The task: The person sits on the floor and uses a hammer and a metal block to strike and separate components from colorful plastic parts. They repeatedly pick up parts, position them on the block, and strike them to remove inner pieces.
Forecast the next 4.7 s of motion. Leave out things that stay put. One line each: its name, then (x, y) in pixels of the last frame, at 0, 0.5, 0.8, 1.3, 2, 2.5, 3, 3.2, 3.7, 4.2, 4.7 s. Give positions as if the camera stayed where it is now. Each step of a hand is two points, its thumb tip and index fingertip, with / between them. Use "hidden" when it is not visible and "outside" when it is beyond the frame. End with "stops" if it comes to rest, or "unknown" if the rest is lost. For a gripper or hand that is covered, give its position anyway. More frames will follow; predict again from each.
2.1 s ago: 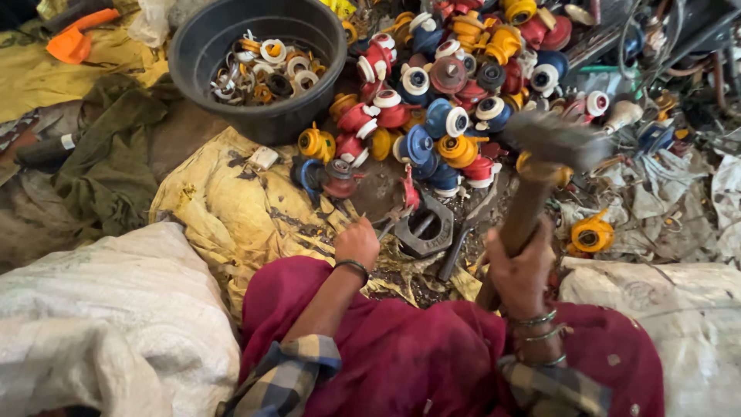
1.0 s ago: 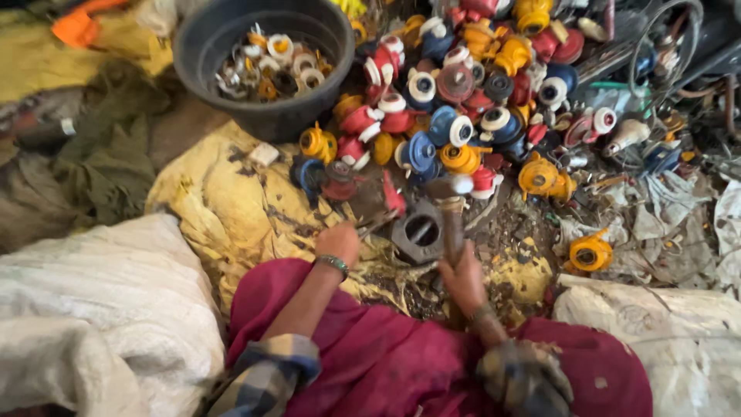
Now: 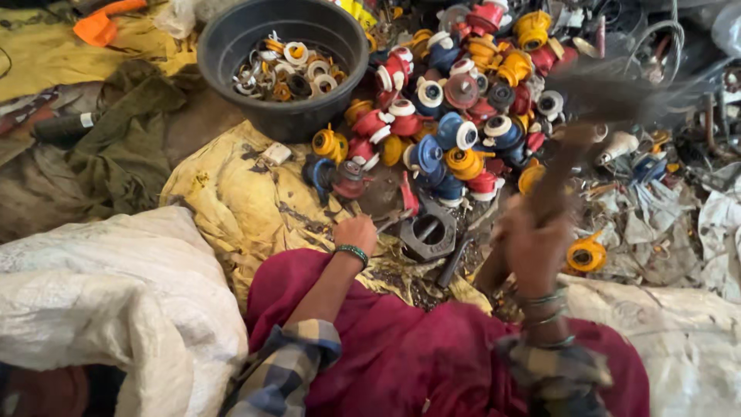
wooden-handled hammer: (558, 180) (468, 214) (652, 166) (512, 194) (506, 200) (600, 175) (602, 168) (640, 188) (536, 204) (452, 240) (657, 196)
left hand: (368, 224)/(364, 228) (369, 224)/(367, 229) (371, 223)/(368, 228) (370, 217)/(366, 226) (364, 223)/(361, 226) (366, 227)/(365, 231) (370, 220)/(367, 218) (375, 223)/(372, 220) (379, 218)/(376, 216) (381, 220)/(381, 217) (368, 216)/(366, 218)
right hand: (514, 206)/(524, 197) (458, 239)/(470, 225) (600, 171)/(625, 169) (492, 223)/(504, 223) (486, 231)/(500, 234) (488, 203)/(506, 199) (540, 192)/(571, 183) (544, 200)/(575, 186) (504, 231)/(527, 230) (440, 265)/(455, 258) (569, 208)/(603, 202)

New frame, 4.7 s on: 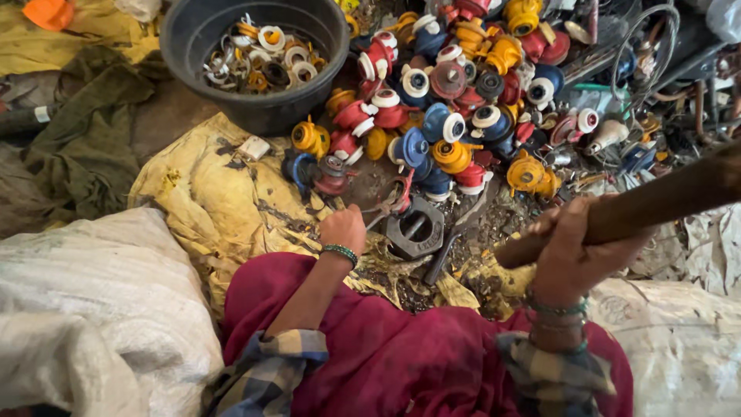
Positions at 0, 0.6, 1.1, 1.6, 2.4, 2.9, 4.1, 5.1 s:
wooden-handled hammer: (654, 204) (446, 243) (448, 246) (627, 221) (634, 210) (533, 220) (445, 239) (479, 263)
metal pliers: (380, 210) (383, 215) (388, 228) (392, 231) (392, 228) (394, 229) (396, 228) (395, 223)
red gas regulator: (402, 195) (407, 199) (405, 205) (406, 207) (407, 206) (409, 211) (407, 203) (412, 203)
left hand: (354, 216)/(351, 218) (372, 233)/(355, 227) (389, 254)/(367, 245) (379, 261)/(367, 249) (376, 260)/(366, 245) (378, 263)/(366, 247) (373, 256)/(366, 243) (380, 250)/(390, 220)
right hand: (561, 215)/(597, 208) (434, 269)/(449, 265) (430, 268)/(450, 263) (519, 234)/(543, 232) (508, 229)/(528, 222) (494, 244)/(505, 243) (433, 266)/(444, 261) (473, 262)/(476, 265)

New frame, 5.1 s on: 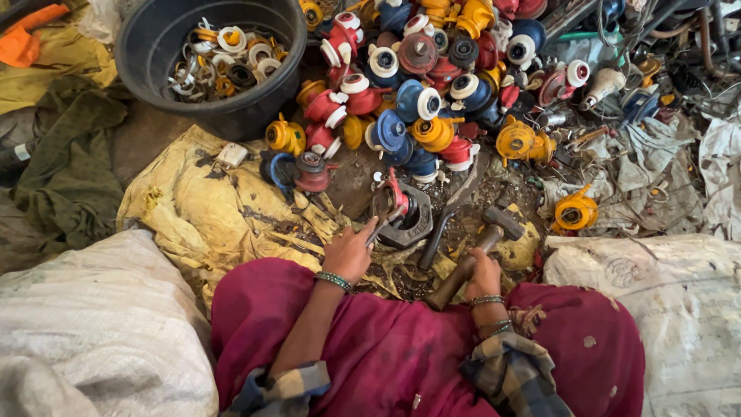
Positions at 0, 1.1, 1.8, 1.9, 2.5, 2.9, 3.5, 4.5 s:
red gas regulator: (396, 197) (405, 204) (400, 209) (399, 207) (400, 213) (401, 213) (391, 205) (398, 200)
left hand: (368, 249)/(375, 217) (370, 239)/(375, 220) (364, 241)/(373, 226) (369, 247)/(379, 236) (373, 244)/(365, 242) (378, 254)/(354, 254) (367, 248)/(353, 237) (362, 211)/(361, 212)
right hand: (473, 248)/(477, 251) (405, 232)/(414, 196) (416, 229)/(410, 205) (416, 228)/(409, 205) (421, 227)/(411, 209) (425, 227)/(416, 206) (456, 250)/(475, 242) (487, 242)/(483, 245)

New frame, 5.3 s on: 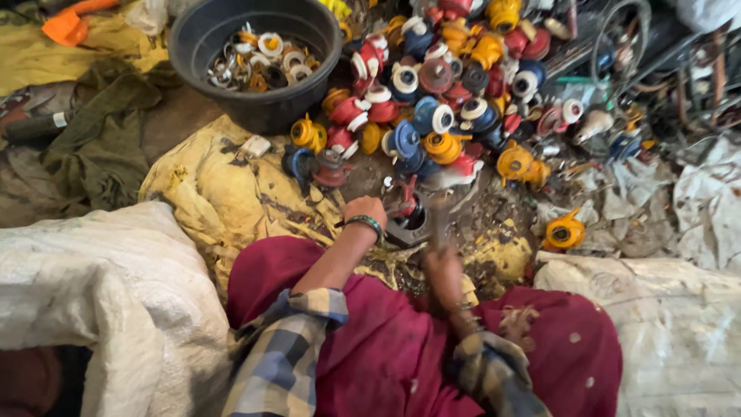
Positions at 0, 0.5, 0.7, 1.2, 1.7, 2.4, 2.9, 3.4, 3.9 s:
wooden-handled hammer: (439, 226) (612, 192) (493, 213) (596, 190) (452, 227) (429, 224) (514, 198) (530, 202) (434, 241)
metal pliers: (391, 206) (387, 209) (390, 208) (386, 209) (390, 207) (380, 218) (382, 216) (386, 212) (383, 218)
left hand: (376, 209)/(373, 210) (369, 214)/(365, 215) (371, 212)/(368, 214) (367, 217)/(363, 221) (374, 218)/(368, 218) (364, 224)/(361, 226) (367, 227)/(364, 230) (366, 223)/(359, 224) (364, 225)/(358, 226)
right hand: (432, 246)/(443, 242) (519, 213)/(525, 210) (465, 229)/(472, 226) (524, 211)/(528, 212) (435, 252)/(444, 250) (419, 254)/(430, 249) (477, 214)/(486, 209) (491, 226)/(494, 220) (422, 253)/(424, 255)

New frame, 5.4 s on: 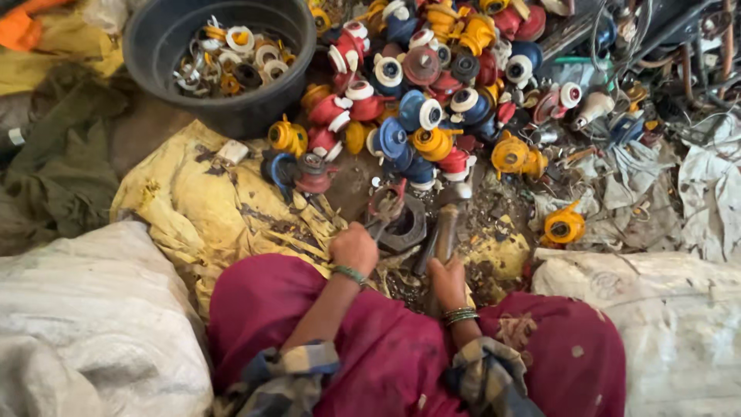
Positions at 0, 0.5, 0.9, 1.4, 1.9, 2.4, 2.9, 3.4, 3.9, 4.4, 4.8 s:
wooden-handled hammer: (446, 234) (476, 253) (484, 256) stops
metal pliers: (381, 218) (397, 205) (449, 179) (496, 183) (421, 189) hidden hidden hidden hidden hidden hidden
red gas regulator: (394, 202) (406, 196) (454, 186) (481, 211) (472, 213) (450, 221) (414, 227) (404, 219) (398, 220) (411, 211) (406, 215)
curved blade with dark handle: (434, 235) (434, 235) (434, 235) (434, 235) (434, 235) (434, 235) (434, 235) (434, 235) (434, 235) (434, 235) (458, 221)
left hand: (367, 236)/(357, 235) (390, 234)/(363, 231) (420, 237)/(401, 220) (432, 243)/(428, 220) (391, 227)/(379, 234) (411, 224)/(396, 194) (403, 211)/(411, 213) (386, 206)/(390, 203) (380, 213)/(376, 219) (403, 211)/(396, 209) (405, 218)/(398, 214)
right hand: (430, 260)/(432, 264) (458, 258)/(455, 259) (489, 230)/(483, 210) (476, 229)/(491, 203) (463, 230)/(485, 207) (443, 236)/(467, 212) (426, 250)/(443, 213) (429, 234)/(441, 207) (453, 233)/(456, 222) (453, 239)/(456, 230) (439, 252)/(450, 241)

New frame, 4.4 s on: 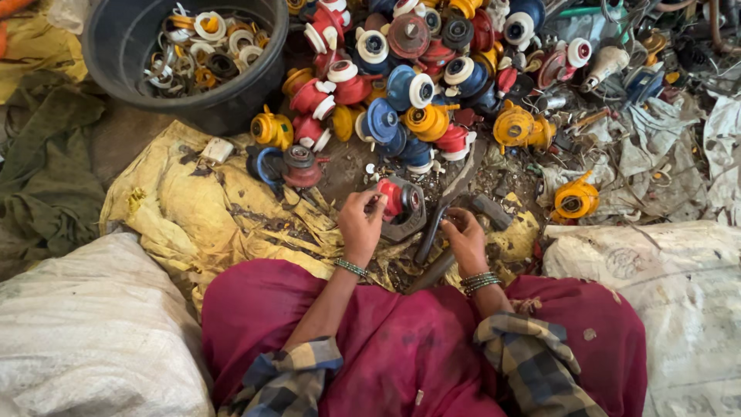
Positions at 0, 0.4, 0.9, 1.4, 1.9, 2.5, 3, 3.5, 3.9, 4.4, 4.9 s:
red gas regulator: (395, 198) (391, 202) (386, 207) (361, 184) (339, 178) (335, 188) (366, 201) (371, 199) (381, 197) (374, 195) (380, 200)
curved blade with dark handle: (442, 206) (445, 207) (443, 205) (463, 201) (468, 211) (443, 186) (423, 190) (407, 192) (401, 194) (392, 215) (422, 189)
left hand: (386, 199)/(379, 197) (390, 205)/(382, 202) (373, 194)/(375, 199) (346, 190)/(351, 197) (346, 187)/(323, 163) (347, 183)/(337, 180) (348, 189)/(350, 188) (374, 219)/(356, 183) (374, 201)/(365, 191) (364, 186)/(359, 181) (358, 199)/(361, 191)
right hand: (444, 222)/(447, 211) (430, 236)/(442, 223) (419, 241)/(440, 213) (453, 225)/(446, 226) (442, 254)/(442, 252) (427, 242)/(434, 240) (417, 248)/(426, 240) (410, 251)/(420, 239) (408, 252)/(419, 245) (407, 271)/(417, 263) (419, 255)/(429, 243)

